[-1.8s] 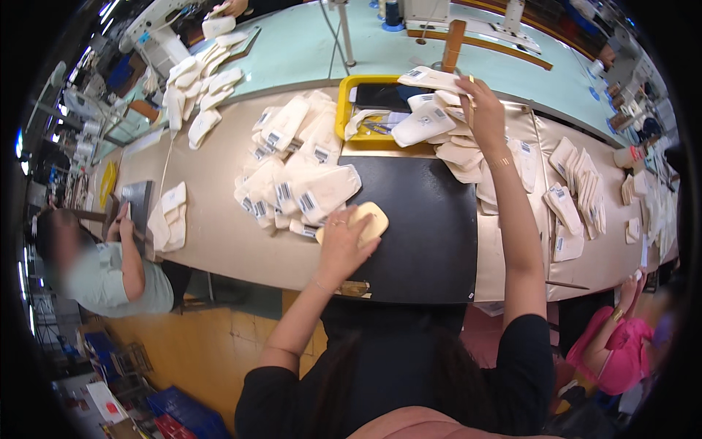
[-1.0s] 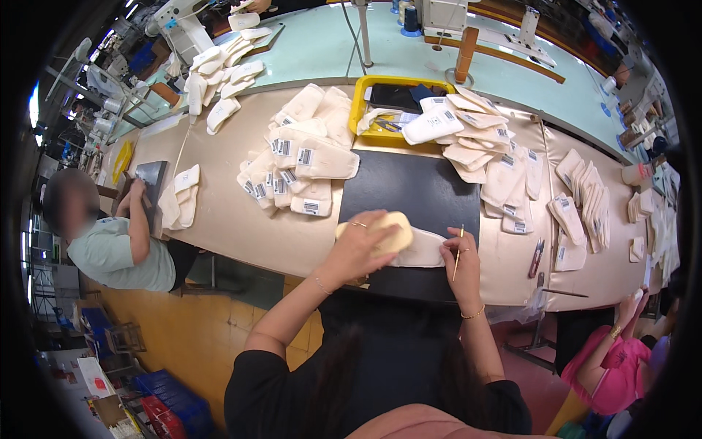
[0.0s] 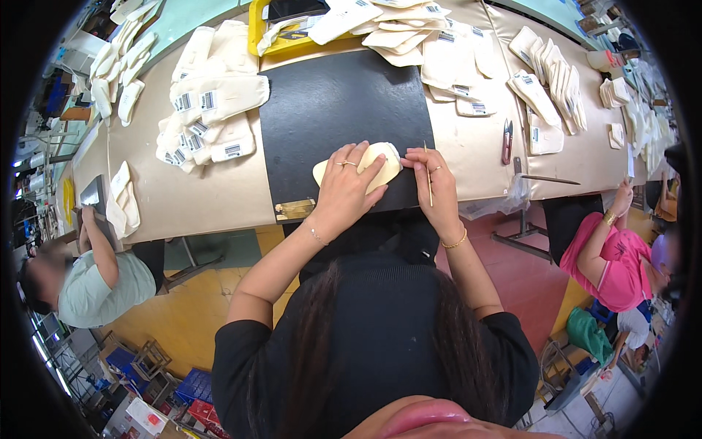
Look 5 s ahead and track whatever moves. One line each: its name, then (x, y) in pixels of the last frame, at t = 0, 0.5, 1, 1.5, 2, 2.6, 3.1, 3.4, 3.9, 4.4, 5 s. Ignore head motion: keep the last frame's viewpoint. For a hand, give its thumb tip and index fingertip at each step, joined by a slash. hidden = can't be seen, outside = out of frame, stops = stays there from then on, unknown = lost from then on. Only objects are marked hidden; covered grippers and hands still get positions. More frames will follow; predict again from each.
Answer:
pale yellow template: (358, 168) (358, 167) (358, 167) (357, 167) (358, 167) (259, 111) (312, 157) (337, 161) (353, 151) stops
thin gold marking pen: (428, 176) (436, 161) (422, 155) (407, 153) (404, 150) (402, 138) (400, 127) (440, 150) (424, 163) (423, 136) (397, 141)
cream shoe tongue with label: (375, 160) (375, 160) (371, 164) (369, 163) (368, 163) (245, 108) (241, 115) stops
cream shoe tongue with label: (344, 20) (344, 20) (344, 20) (344, 20) (344, 20) (332, 26) (364, 133) (366, 150) (370, 143) (368, 146) (364, 146)
left hand: (380, 188)/(383, 158) (379, 188)/(383, 159) (380, 188)/(385, 159) (382, 186)/(384, 158) (382, 185)/(385, 159) (285, 130)/(281, 100) (337, 178)/(324, 147) (360, 178)/(358, 149) (373, 173)/(378, 146) stops
right hand: (417, 161)/(410, 156) (423, 148)/(416, 141) (402, 147)/(401, 155) (390, 157)/(394, 157) (391, 149)/(399, 154) (339, 34)/(331, 25) (380, 131)/(389, 100) (429, 139)/(429, 128) (415, 147)/(408, 139) (411, 127)/(402, 129) (385, 143)/(386, 141)

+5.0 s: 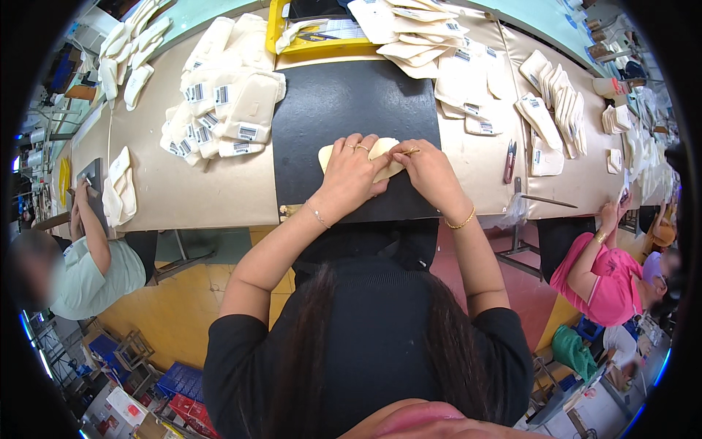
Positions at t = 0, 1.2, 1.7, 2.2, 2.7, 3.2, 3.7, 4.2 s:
pale yellow template: (361, 158) (317, 154) (321, 175) (360, 188) (365, 169) (371, 165) stops
thin gold marking pen: (406, 153) hidden (437, 82) (456, 163) (431, 179) (434, 181) (447, 173) (422, 154)
cream shoe tongue with label: (373, 155) (226, 100) stops
cream shoe tongue with label: (373, 20) (374, 14) (375, 65) (375, 152) (383, 157) stops
left hand: (379, 181)/(387, 159) (341, 174)/(344, 152) (351, 200)/(352, 172) (378, 212)/(388, 180) (382, 187)/(392, 159) (389, 185)/(398, 156) (389, 185)/(397, 157) (391, 186)/(395, 161)
right hand: (394, 154)/(395, 152) (379, 38)/(377, 28) (403, 65)/(406, 51) (440, 138)/(437, 126) (419, 164)/(416, 153) (422, 167)/(420, 156) (423, 151)/(419, 144) (409, 146)/(410, 152)

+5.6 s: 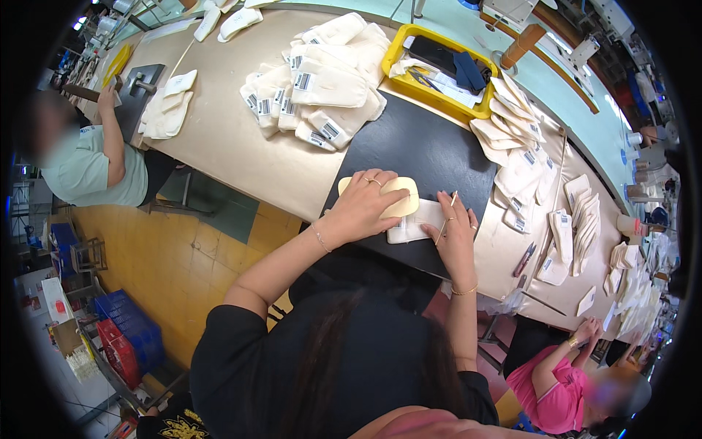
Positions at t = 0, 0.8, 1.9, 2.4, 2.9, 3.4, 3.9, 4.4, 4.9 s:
pale yellow template: (380, 196) (392, 211) stops
thin gold marking pen: (445, 218) (471, 231) (463, 73) (461, 64) (460, 56) (431, 189) (422, 182) stops
purple thread snips: hidden hidden hidden (421, 80) (421, 121) (417, 186) (405, 182) stops
cream shoe tongue with label: (329, 88) (335, 89) (409, 183) (413, 186) (412, 185) (402, 181) stops
cream shoe tongue with label: (417, 223) (454, 196) (451, 202) stops
left hand: (397, 222)/(410, 194) (320, 86)/(310, 68) (392, 173)/(385, 170) (392, 177)/(386, 175) (390, 177)/(386, 175) (386, 171)/(382, 171) stops
right hand: (425, 227)/(442, 195) (461, 210)/(468, 206) (440, 87)/(442, 81) (424, 85)/(431, 79) (441, 73)/(444, 69) (408, 190)/(420, 178) (400, 189)/(409, 182) stops

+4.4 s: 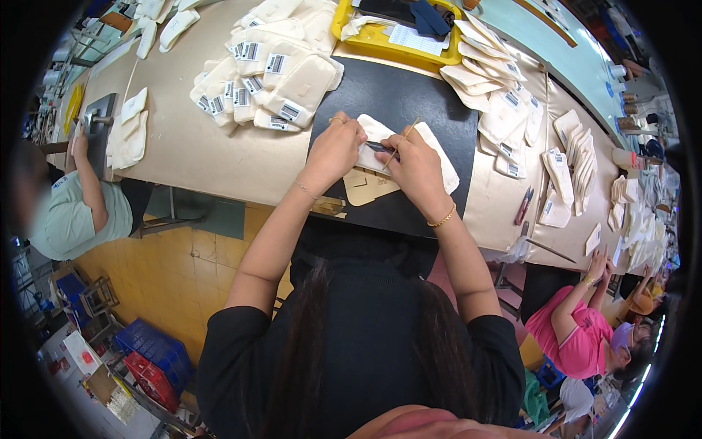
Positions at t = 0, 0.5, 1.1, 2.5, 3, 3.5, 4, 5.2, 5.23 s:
pale yellow template: (370, 185) (370, 185) (370, 185) (382, 161) (377, 172) (386, 199) (408, 175) stops
thin gold marking pen: (401, 144) (401, 139) (473, 150) (570, 200) (522, 119) (449, 141) (469, 208) (447, 188) (447, 183)
purple thread snips: (381, 147) (383, 147) (465, 148) (480, 154) stops
cream shoe tongue with label: (375, 143) (375, 143) (381, 148) (563, 165) stops
cream shoe tongue with label: (439, 158) (439, 158) (439, 158) (566, 188) stops
cream shoe tongue with label: hidden hidden hidden (503, 113) (509, 113) (412, 173) (421, 179) (412, 178) (414, 174)
left hand: (360, 136)/(356, 138) (362, 135)/(357, 137) (318, 144)/(302, 142) (382, 182)/(387, 153) (380, 193)/(383, 162) (391, 222)/(408, 193) (408, 202)/(424, 177) (406, 204)/(419, 183) (406, 203)/(419, 182)
right hand: (379, 155)/(386, 147) (378, 154)/(384, 147) (450, 146)/(461, 138) (558, 173)/(572, 176) (514, 107)/(534, 103) (427, 146)/(425, 126) (456, 194)/(452, 189) (434, 179)/(438, 182) (434, 178)/(437, 181)

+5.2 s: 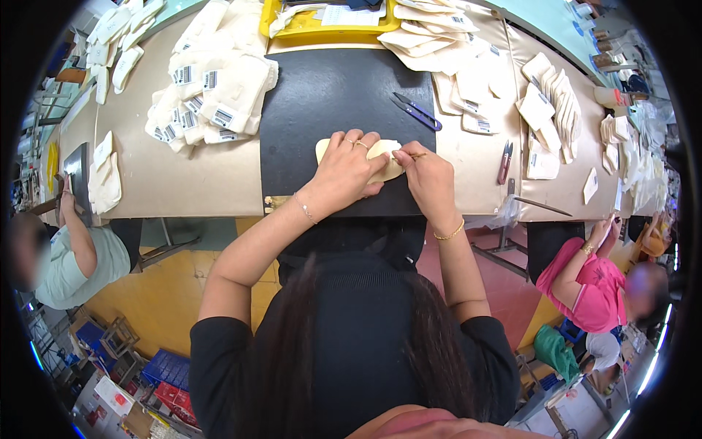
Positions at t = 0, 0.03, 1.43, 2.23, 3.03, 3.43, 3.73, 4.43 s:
pale yellow template: (360, 158) (360, 153) (330, 92) (299, 125) (340, 178) stops
thin gold marking pen: (411, 156) (411, 150) hidden (429, 165) (419, 186) (418, 187) (409, 189) (391, 182)
cream shoe tongue with label: (375, 154) (376, 149) (352, 90) (345, 110) stops
cream shoe tongue with label: hidden hidden (447, 107) (368, 184) (361, 177) (362, 176) (360, 176) (357, 173)
left hand: (374, 182)/(383, 157) (374, 181)/(382, 156) (350, 112)/(354, 84) (322, 154)/(311, 116) (351, 205)/(365, 178) (352, 204)/(368, 179) stops
right hand: (395, 149)/(401, 152) (394, 148)/(400, 151) (463, 131)/(475, 132) (406, 169)/(409, 165) (402, 185)/(402, 179) (406, 182)/(402, 171) (397, 178)/(394, 180) (374, 177)/(381, 180)

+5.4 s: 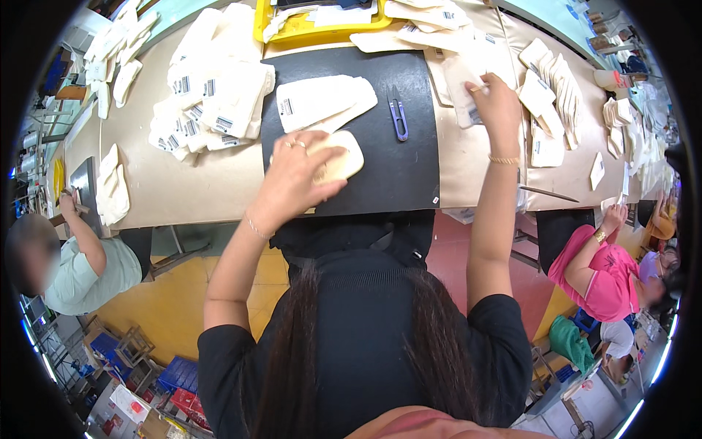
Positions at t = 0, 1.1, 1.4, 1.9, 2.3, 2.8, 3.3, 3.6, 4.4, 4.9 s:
pale yellow template: (322, 159) (335, 193) (350, 171) (353, 171) (353, 171) (353, 170) (351, 169) (324, 122) (349, 176) (355, 174)
thin gold marking pen: (478, 89) (431, 179) (437, 179) (423, 172) (410, 166) (409, 164) (435, 93) (446, 61) (434, 186) (425, 198)
cream shoe tongue with label: (465, 90) (359, 167) (368, 166) (368, 166) (367, 167) (368, 166) (365, 165) (327, 102) (315, 106) (315, 106)
cream shoe tongue with label: hidden hidden hidden hidden hidden hidden (426, 41) (434, 42) (374, 171) (376, 171)
left hand: (336, 181)/(339, 150) (355, 212)/(364, 183) (367, 196)/(379, 169) (372, 195)/(383, 168) (374, 194)/(383, 168) (372, 194)/(380, 169) (369, 188)/(378, 162) (350, 150)/(355, 123) (367, 201)/(376, 174) (373, 199)/(383, 171)
right hand: (465, 87)/(483, 77) (393, 191)/(412, 187) (400, 184)/(410, 182) (421, 175)/(419, 162) (406, 156)/(405, 164) (386, 162)/(393, 163) (443, 73)/(442, 67) (449, 53)/(444, 43) (404, 187)/(415, 187) (409, 185)/(419, 186)

